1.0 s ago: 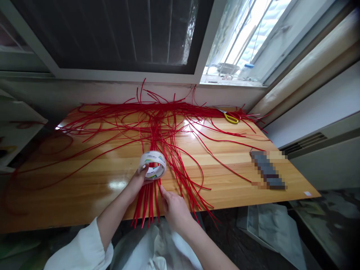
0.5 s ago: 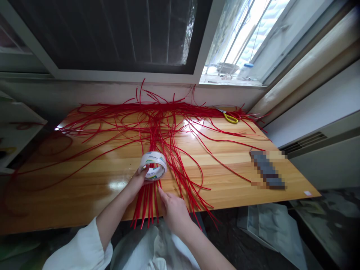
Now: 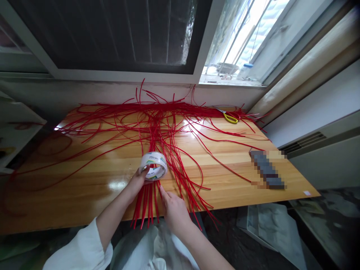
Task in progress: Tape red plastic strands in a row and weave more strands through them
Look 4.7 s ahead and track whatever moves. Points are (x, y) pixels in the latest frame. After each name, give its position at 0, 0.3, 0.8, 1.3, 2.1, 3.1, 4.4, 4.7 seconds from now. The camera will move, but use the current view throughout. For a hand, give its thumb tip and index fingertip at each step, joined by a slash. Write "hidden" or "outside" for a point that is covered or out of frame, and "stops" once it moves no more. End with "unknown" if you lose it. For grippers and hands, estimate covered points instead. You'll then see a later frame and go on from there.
roll of clear tape: (154, 166) (155, 166) (158, 167) (158, 167) (159, 168) (160, 168) (179, 167) (178, 165)
red plastic strand: (160, 187) (160, 188) (162, 192) (163, 193) (159, 195) (161, 197) stops
left hand: (152, 165)/(152, 166) (154, 166)/(152, 165) (156, 166)/(153, 165) (155, 167)/(152, 167) (156, 169)/(152, 166) (157, 168)/(153, 166) (156, 185)/(160, 171) (156, 186)/(160, 170)
right hand: (168, 209)/(161, 187) (167, 208)/(161, 188) (165, 203)/(163, 188) (170, 205)/(166, 191) (160, 209)/(158, 196) (169, 186)/(175, 171) (187, 171)/(184, 159) (189, 168)/(184, 155)

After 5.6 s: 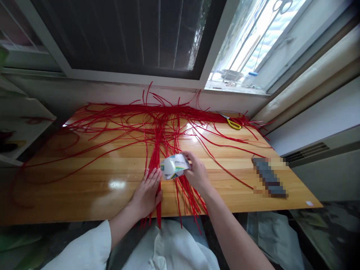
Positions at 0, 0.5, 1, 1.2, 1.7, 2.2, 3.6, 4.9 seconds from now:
roll of clear tape: (176, 166) (167, 167) (153, 168) (148, 168) (147, 168) (148, 169) (150, 169) (155, 167)
red plastic strand: (178, 198) (178, 198) (178, 198) (177, 188) (172, 179) (167, 183) (163, 186) (164, 198)
left hand: (161, 190)/(162, 177) (165, 192)/(165, 178) (153, 169)/(152, 166) (148, 168)/(151, 167) (148, 168)/(152, 167) (147, 169)/(153, 167) (149, 170)/(154, 167) (153, 168)/(156, 166)
right hand: (186, 169)/(180, 155) (178, 167)/(172, 154) (166, 168)/(164, 155) (176, 178)/(179, 180) (174, 179)/(172, 182) (168, 180)/(166, 184) (166, 188)/(161, 181) (176, 179)/(175, 178)

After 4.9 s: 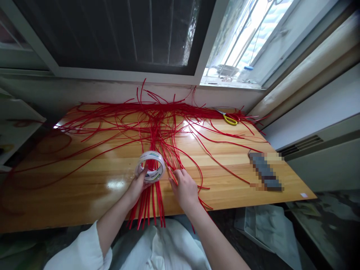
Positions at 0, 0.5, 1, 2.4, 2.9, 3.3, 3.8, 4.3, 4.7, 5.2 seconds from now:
red plastic strand: (173, 175) (172, 177) (165, 187) (169, 181) (167, 183) (163, 183) (163, 183) (167, 178) (168, 179) (162, 186)
right hand: (172, 178)/(172, 176) (174, 181)/(172, 172) (165, 184)/(161, 178) (169, 181)/(166, 181) (169, 185)/(167, 179) (164, 185)/(161, 186) (163, 185)/(160, 180) (170, 180)/(166, 177) (170, 181)/(167, 178) (163, 185)/(159, 183)

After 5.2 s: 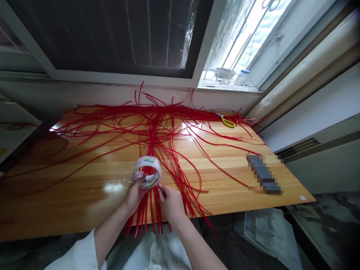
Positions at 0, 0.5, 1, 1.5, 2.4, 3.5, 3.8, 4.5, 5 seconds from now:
roll of clear tape: (147, 172) (150, 172) (150, 171) (154, 171) (150, 171) (149, 172) (149, 172) (151, 171) (157, 174)
red plastic strand: (160, 190) (160, 193) (160, 201) hidden hidden hidden hidden hidden hidden
red plastic strand: hidden hidden (181, 183) (181, 184) (167, 190) (165, 193) (162, 193) stops
right hand: (161, 189)/(157, 187) (160, 196)/(158, 189) (183, 185)/(183, 187) (183, 183)/(184, 186) (168, 196)/(165, 182) (165, 198)/(163, 185) (162, 198)/(160, 184) (161, 198)/(159, 186) (163, 199)/(158, 191)

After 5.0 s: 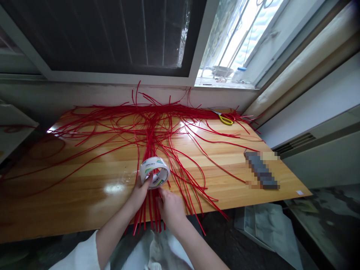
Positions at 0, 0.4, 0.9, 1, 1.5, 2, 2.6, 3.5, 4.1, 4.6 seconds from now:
roll of clear tape: (155, 173) (160, 174) (165, 173) (171, 170) (172, 170) (171, 169) (170, 168) (154, 169) stops
red plastic strand: hidden hidden hidden hidden hidden hidden hidden hidden (175, 179) (170, 193)
left hand: (152, 173)/(150, 170) (161, 179)/(149, 170) (162, 193)/(150, 169) (157, 191)/(151, 169) (155, 193)/(157, 170) (157, 183)/(155, 163) (160, 188)/(158, 170) (154, 171)/(150, 166) (150, 171)/(148, 168) (149, 171)/(147, 168)
right hand: (161, 197)/(157, 189) (167, 191)/(168, 186) (175, 171)/(172, 166) (178, 169)/(175, 165) (178, 167)/(176, 165) (178, 167)/(176, 164) (180, 165)/(176, 160) (170, 170)/(166, 160) (175, 180)/(173, 180) (175, 208)/(170, 191)

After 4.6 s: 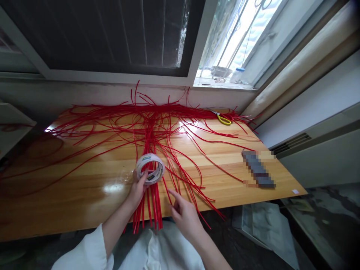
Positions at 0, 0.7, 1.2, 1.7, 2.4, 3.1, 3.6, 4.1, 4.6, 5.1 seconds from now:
roll of clear tape: (150, 169) (153, 170) (155, 172) (154, 172) (154, 171) (154, 172) (157, 172) stops
red plastic strand: (168, 192) (161, 193) (161, 194) (161, 195) (160, 194) (159, 193) (161, 192) (161, 193) (167, 200) (167, 200)
left hand: (148, 170)/(146, 167) (151, 172)/(144, 164) (152, 173)/(146, 165) (153, 173)/(146, 164) (151, 172)/(144, 163) (152, 175)/(146, 166) (156, 177)/(147, 164) (157, 177)/(146, 167) (155, 174)/(146, 166) (156, 177)/(145, 166)
right hand: (173, 207)/(168, 190) (161, 210)/(158, 187) (166, 216)/(161, 188) (167, 225)/(162, 194) (163, 195)/(160, 193) (161, 194)/(158, 188) (162, 196)/(159, 187) (164, 193)/(161, 190) (173, 181)/(170, 175) (167, 187)/(164, 188)

